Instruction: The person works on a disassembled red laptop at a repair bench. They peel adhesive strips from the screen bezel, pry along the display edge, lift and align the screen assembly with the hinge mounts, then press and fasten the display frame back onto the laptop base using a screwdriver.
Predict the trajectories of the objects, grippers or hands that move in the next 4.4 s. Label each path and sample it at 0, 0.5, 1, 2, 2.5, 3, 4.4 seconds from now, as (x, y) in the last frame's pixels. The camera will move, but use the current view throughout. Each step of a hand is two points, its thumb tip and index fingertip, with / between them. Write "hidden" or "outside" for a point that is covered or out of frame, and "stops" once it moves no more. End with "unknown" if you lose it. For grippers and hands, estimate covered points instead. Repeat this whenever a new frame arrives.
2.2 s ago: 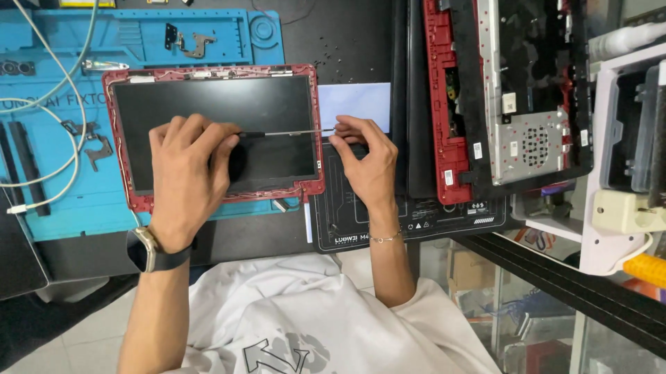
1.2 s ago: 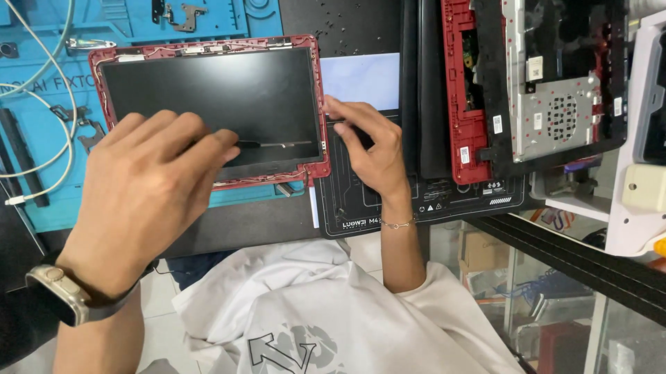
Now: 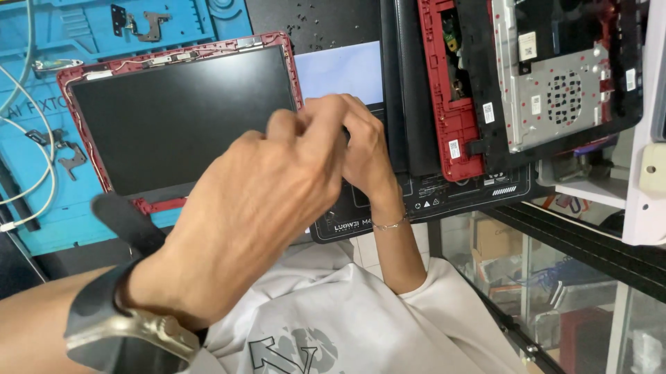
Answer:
left hand: (284, 156)/(275, 141) (287, 170)/(279, 150) (290, 152)/(299, 117) (287, 155)/(293, 131) (300, 168)/(301, 154) outside (74, 182)/outside
right hand: (316, 128)/(313, 111) (314, 132)/(313, 104) (309, 135)/(314, 113) (314, 130)/(316, 112) (311, 139)/(307, 114) (296, 145)/(288, 121) (253, 166)/(267, 123)

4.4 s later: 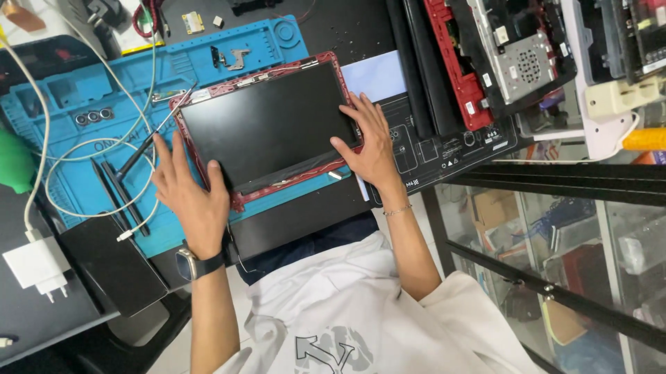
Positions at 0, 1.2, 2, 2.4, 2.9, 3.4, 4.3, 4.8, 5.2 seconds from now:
black screen bezel: (504, 29) (526, 3) (438, 20) (335, 76) (283, 65) (297, 34) (447, 17) outside (467, 8)
red laptop palmrest with metal plate: (489, 33) (489, 33) (489, 33) (489, 33) (463, 38) (492, 44) (646, 80) (467, 60) (372, 85)
left hand: (215, 166)/(175, 134) (198, 144)/(170, 123) (225, 132)/(206, 111) (236, 119)/(245, 113) (198, 106)/(213, 103) (206, 75)/(220, 72) (362, 7)/(369, 16) outside (257, 14)/(291, 30)
right hand: (333, 139)/(342, 106) (474, 64)/(499, 38) (411, 124)/(428, 89) (377, 153)/(392, 120) (491, 117)/(503, 120) (523, 135)/(535, 123) (623, 194)/(631, 174) (531, 167)/(544, 150) (458, 151)/(462, 134)

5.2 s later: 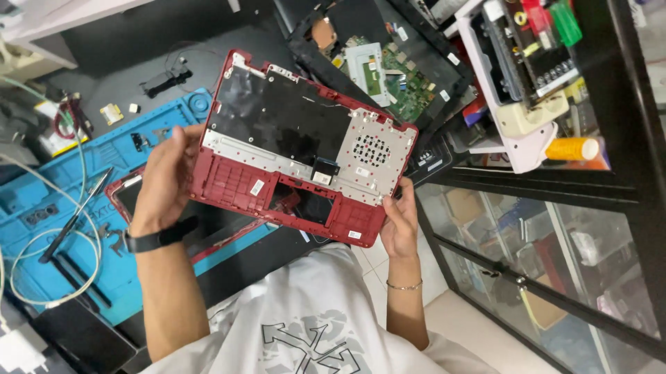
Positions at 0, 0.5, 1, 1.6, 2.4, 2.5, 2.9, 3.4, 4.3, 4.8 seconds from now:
red laptop lid with screen: (140, 197) (140, 197) (111, 235) (138, 242) (124, 248) (89, 274) (143, 228) (224, 151) (113, 230) (121, 242)
red laptop palmrest with metal plate: (302, 151) (243, 231) (173, 300) (116, 342) (132, 336) (134, 334) (158, 311) (227, 233) (232, 206) (256, 223)
left hand: (173, 130)/(212, 128) (150, 271)/(164, 266) outside/(114, 369) outside outside outside outside (103, 321)/(120, 307) (126, 273)/(124, 265) outside/(37, 356)
right hand: (388, 198)/(393, 179) (311, 215)/(307, 200) (254, 189)/(260, 154) (260, 181)/(262, 150) (247, 165)/(253, 135) (238, 169)/(241, 143) (306, 156)/(313, 129) (388, 149)/(398, 116) (301, 160)/(300, 133) (291, 165)/(288, 139)

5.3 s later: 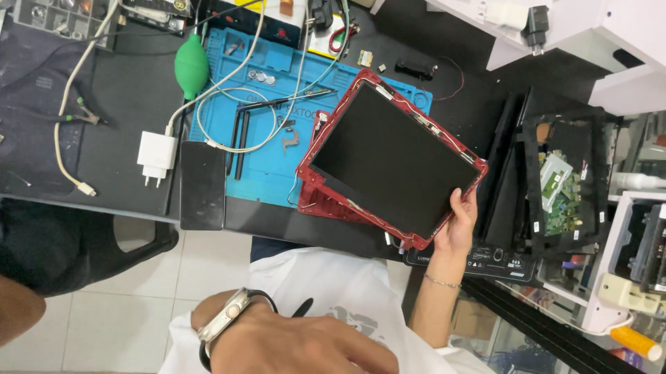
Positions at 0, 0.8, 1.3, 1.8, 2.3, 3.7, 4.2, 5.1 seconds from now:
red laptop lid with screen: (393, 159) (366, 176) (359, 130) (395, 136) (407, 165) (472, 134) (333, 242) (362, 227)
left hand: outside (298, 169)/(302, 160) (296, 146)/(299, 137) (344, 151)/(341, 149) (360, 161)/(356, 156) (317, 164)/(323, 146) (221, 189)/(253, 152) (294, 220)/(292, 205)
right hand: (456, 189)/(462, 170) (432, 184)/(433, 164) (454, 199)/(437, 187) (438, 207)/(429, 204) (461, 214)/(451, 204) (505, 212)/(519, 192) (404, 299)/(399, 291) (422, 256)/(425, 245)

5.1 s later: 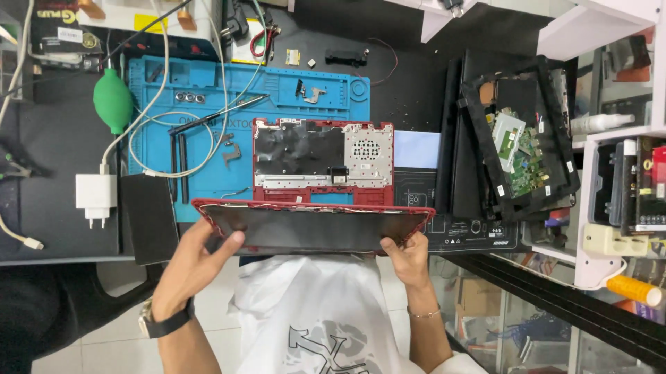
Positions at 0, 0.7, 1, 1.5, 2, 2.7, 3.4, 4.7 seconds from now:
red laptop lid with screen: (314, 225) (281, 56) (311, 62) (326, 58) (326, 59) (288, 92) (270, 128) (243, 107)
red laptop palmrest with metal plate: (324, 166) (324, 166) (323, 172) (318, 182) stops
left hand: (238, 234)/(237, 219) (227, 84)/(226, 75) (257, 72)/(254, 61) (271, 64)/(268, 56) (270, 63)/(266, 56) (219, 128)/(224, 127) (200, 166)/(203, 153) (187, 154)/(187, 147)
right hand: (382, 241)/(385, 230) (393, 147)/(397, 131) (391, 143)/(401, 120) (390, 132)/(401, 109) (390, 120)/(399, 107) (384, 156)/(381, 142) (375, 192)/(371, 176) (365, 179)/(364, 168)

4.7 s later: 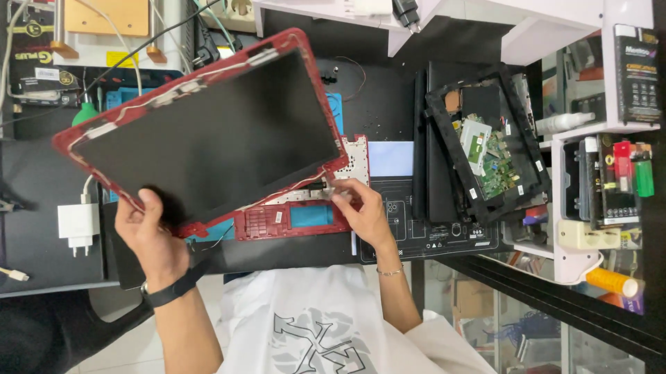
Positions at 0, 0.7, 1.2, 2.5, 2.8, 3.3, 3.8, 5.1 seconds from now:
red laptop lid with screen: (206, 137) (153, 117) (151, 117) (152, 131) (153, 129) (158, 129) (235, 105) (292, 101)
left hand: (151, 188)/(151, 181) (100, 191)/(114, 186) (101, 190)/(113, 186) (104, 197)/(118, 200) (105, 196)/(118, 200) (110, 193)/(123, 195) (170, 127)/(175, 127) (233, 103)/(233, 94)
right hand: (335, 196)/(334, 186) (350, 146)/(360, 124) (352, 145)/(357, 138) (325, 152)/(323, 153) (321, 151)/(322, 154) (319, 150)/(322, 156) (361, 128)/(351, 118) (358, 139)/(369, 122)

